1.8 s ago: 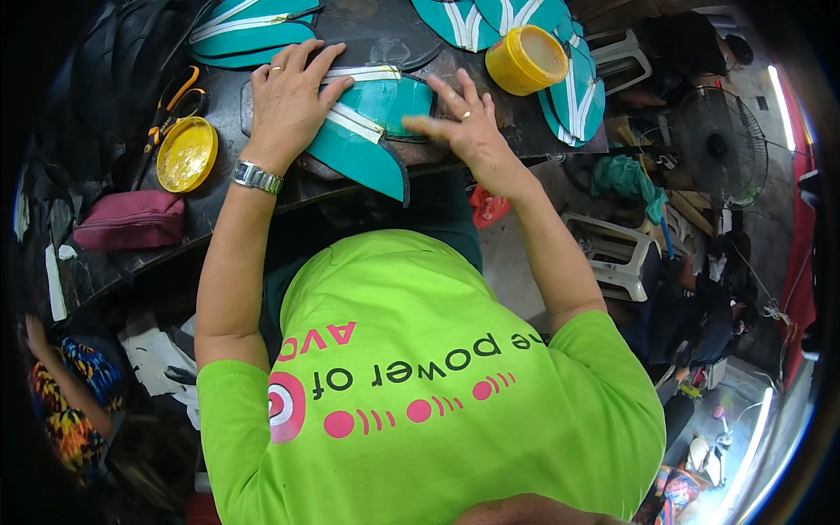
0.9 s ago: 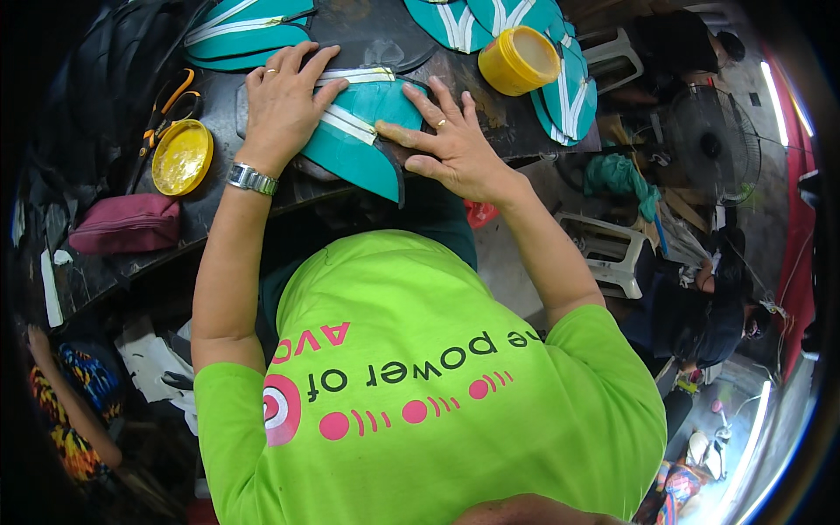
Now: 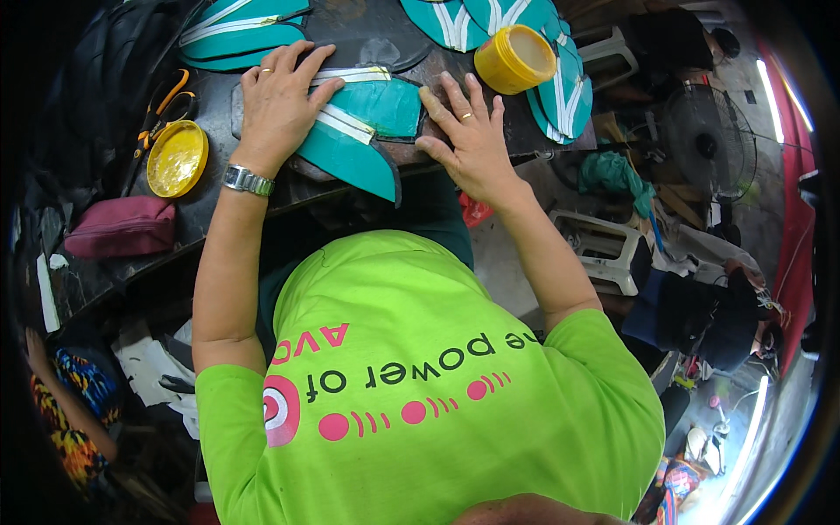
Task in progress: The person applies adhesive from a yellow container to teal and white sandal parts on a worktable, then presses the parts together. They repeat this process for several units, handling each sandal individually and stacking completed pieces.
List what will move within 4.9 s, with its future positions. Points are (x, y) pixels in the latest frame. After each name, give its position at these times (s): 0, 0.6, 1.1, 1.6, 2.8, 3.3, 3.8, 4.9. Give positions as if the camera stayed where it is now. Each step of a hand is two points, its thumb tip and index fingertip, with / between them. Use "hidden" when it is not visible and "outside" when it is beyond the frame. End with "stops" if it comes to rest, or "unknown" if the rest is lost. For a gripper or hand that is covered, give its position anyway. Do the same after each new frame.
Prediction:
teal sandal upper with white stripes and one black flap: (344, 118) (348, 117) (343, 132) (342, 133) (336, 134) (344, 125) outside (446, 4)
teal sandal upper with white stripes: (243, 25) (243, 25) (243, 25) (243, 25) (243, 25) (243, 25) (243, 25) (252, 7)
left hand: (334, 82)/(327, 46) (333, 87)/(328, 51) (323, 110)/(318, 70) (325, 109)/(316, 69) (324, 108)/(314, 68) (314, 115)/(310, 62) outside (274, 57)/(261, 23)
right hand: (419, 144)/(424, 95) (380, 145)/(395, 83) (533, 51)/(540, 45) (501, 88)/(511, 75) (364, 123)/(377, 57) (431, 108)/(429, 58) (453, 123)/(493, 78) (459, 115)/(489, 72)

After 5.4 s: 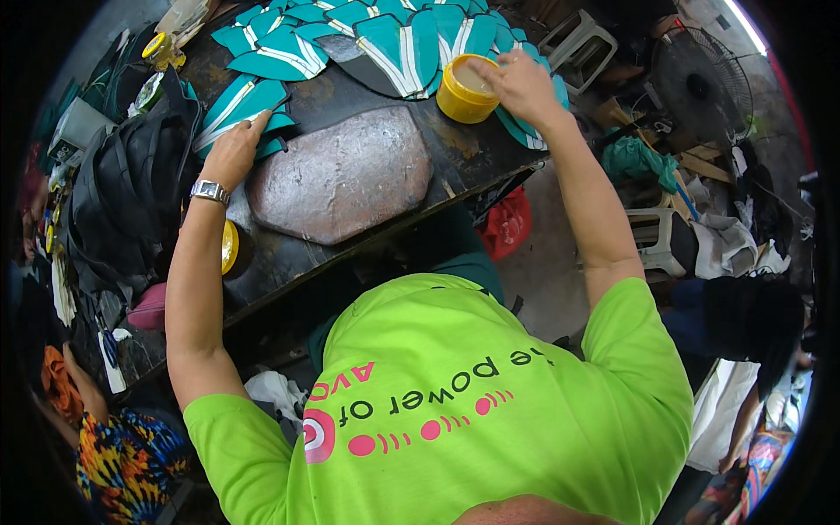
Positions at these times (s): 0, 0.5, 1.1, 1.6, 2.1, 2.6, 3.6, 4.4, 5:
teal sandal upper with white stripes: (240, 114) (298, 176) (310, 189) (310, 190) (309, 190) (314, 193) (318, 204) stops
left hand: (253, 137)/(264, 111) (309, 230)/(330, 214) (301, 185)/(289, 152) (301, 180)/(291, 146) (300, 180)/(290, 147) (300, 183)/(291, 148) (310, 194)/(296, 161) (311, 194)/(297, 162) (310, 195)/(287, 161)
right hand: (480, 67)/(476, 60) (457, 142)/(503, 153) (332, 205)/(330, 143) (354, 247)/(324, 206) (363, 206)/(337, 160) (380, 195)/(358, 159) (385, 152)/(362, 150) (348, 186)/(357, 136) (337, 211)/(327, 157)

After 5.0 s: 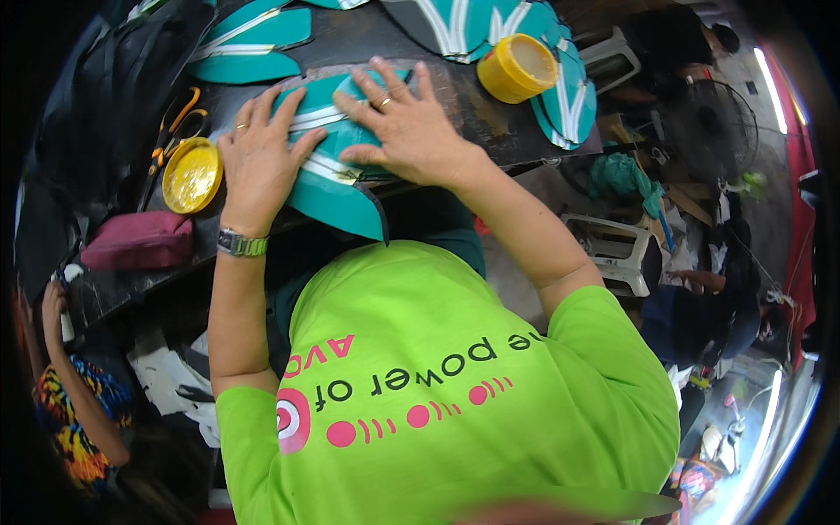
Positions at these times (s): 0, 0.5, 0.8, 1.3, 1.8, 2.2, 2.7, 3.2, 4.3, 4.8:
teal sandal upper with white stripes: (336, 147) (343, 104) (343, 104) (343, 104) (343, 104) (343, 104) (336, 113) (329, 96) stops
left hand: (316, 134)/(298, 91) (323, 90)/(318, 44) (483, 97)/(480, 35) (512, 92)/(485, 43) (507, 92)/(481, 49) (481, 96)/(474, 52) (293, 116)/(270, 70) (300, 98)/(266, 53) stops
right hand: (343, 158)/(345, 96) (519, 108)/(562, 85) (501, 85)/(552, 75) (516, 79)/(547, 70) (518, 75)/(547, 54) (527, 84)/(537, 71) (533, 46)/(553, 54) (396, 162)/(379, 116) (374, 187)/(360, 136) (379, 185)/(364, 129)

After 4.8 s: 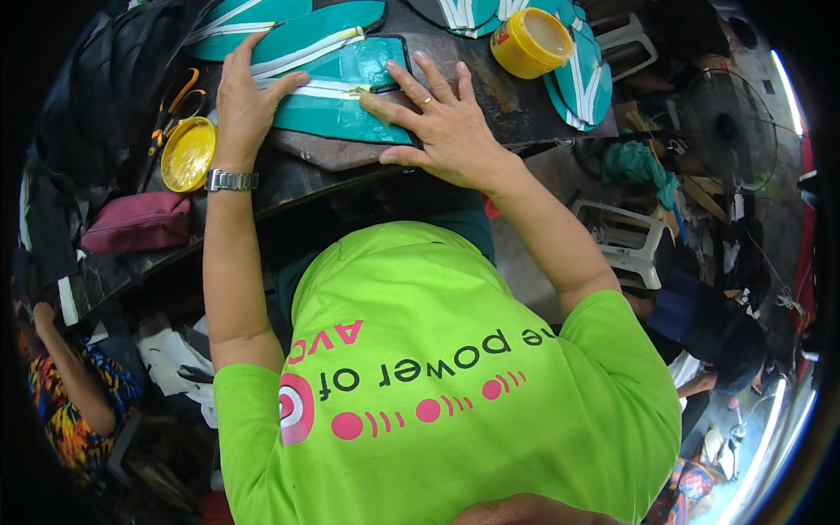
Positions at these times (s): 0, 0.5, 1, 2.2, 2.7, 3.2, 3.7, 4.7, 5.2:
teal sandal upper with white stripes: (328, 74) (330, 71) (328, 73) (332, 87) (327, 85) outside outside outside outside
teal sandal upper with white stripes: (244, 22) (244, 22) (244, 22) (244, 22) (244, 22) (244, 22) (244, 22) (259, 12) (312, 56)
left hand: (304, 73)/(264, 31) (305, 72)/(263, 33) (303, 75)/(266, 33) (301, 89)/(269, 43) (298, 92)/(268, 45) (217, 36)/(213, 21) outside (259, 50)/(269, 27) (289, 93)/(305, 69)
right hand: (382, 161)/(367, 104) (378, 191)/(384, 115) (354, 191)/(340, 127) (415, 103)/(386, 89) (372, 129)/(350, 102) (477, 115)/(520, 65) (457, 119)/(502, 69) (460, 107)/(488, 61) (543, 36)/(549, 33)

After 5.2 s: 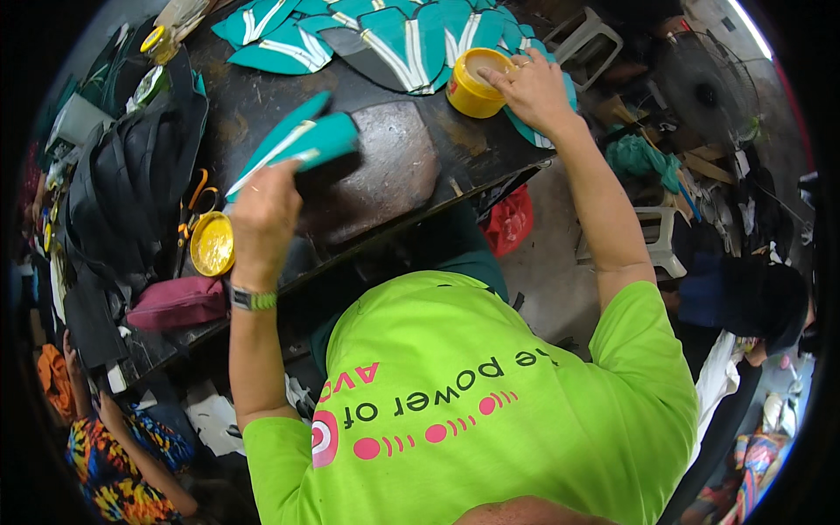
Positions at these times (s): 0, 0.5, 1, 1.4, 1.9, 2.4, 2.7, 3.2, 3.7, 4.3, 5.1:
teal sandal upper with white stripes: (295, 151) (329, 186) (332, 191) (332, 190) (333, 191) (335, 191) (337, 191) (333, 192) (331, 200) stops
left hand: (285, 185)/(292, 163) (321, 185)/(311, 159) (315, 172)/(311, 144) stops
right hand: (490, 71)/(498, 65) (435, 154)/(437, 145) unknown

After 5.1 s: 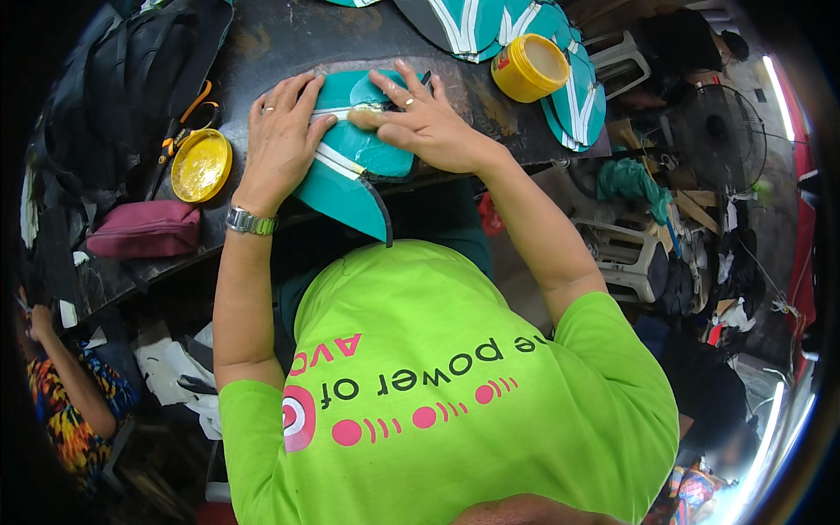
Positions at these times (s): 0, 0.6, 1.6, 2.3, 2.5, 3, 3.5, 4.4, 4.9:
teal sandal upper with white stripes: (346, 140) (349, 94) (355, 89) (357, 92) (356, 91) (353, 100) (350, 113) stops
left hand: (327, 115)/(318, 76) (339, 73)/(329, 45) (338, 73)/(329, 45) (336, 72)/(329, 43) (338, 72)/(329, 45) (335, 79)/(327, 48) (330, 89)/(327, 54) stops
right hand: (375, 137)/(354, 117) (363, 176)/(359, 106) (403, 194)/(379, 153) (404, 209)/(400, 145) (374, 221)/(393, 140) (354, 178)/(353, 111) (409, 147)/(386, 125) (409, 152)/(415, 98) (404, 193)/(393, 140)

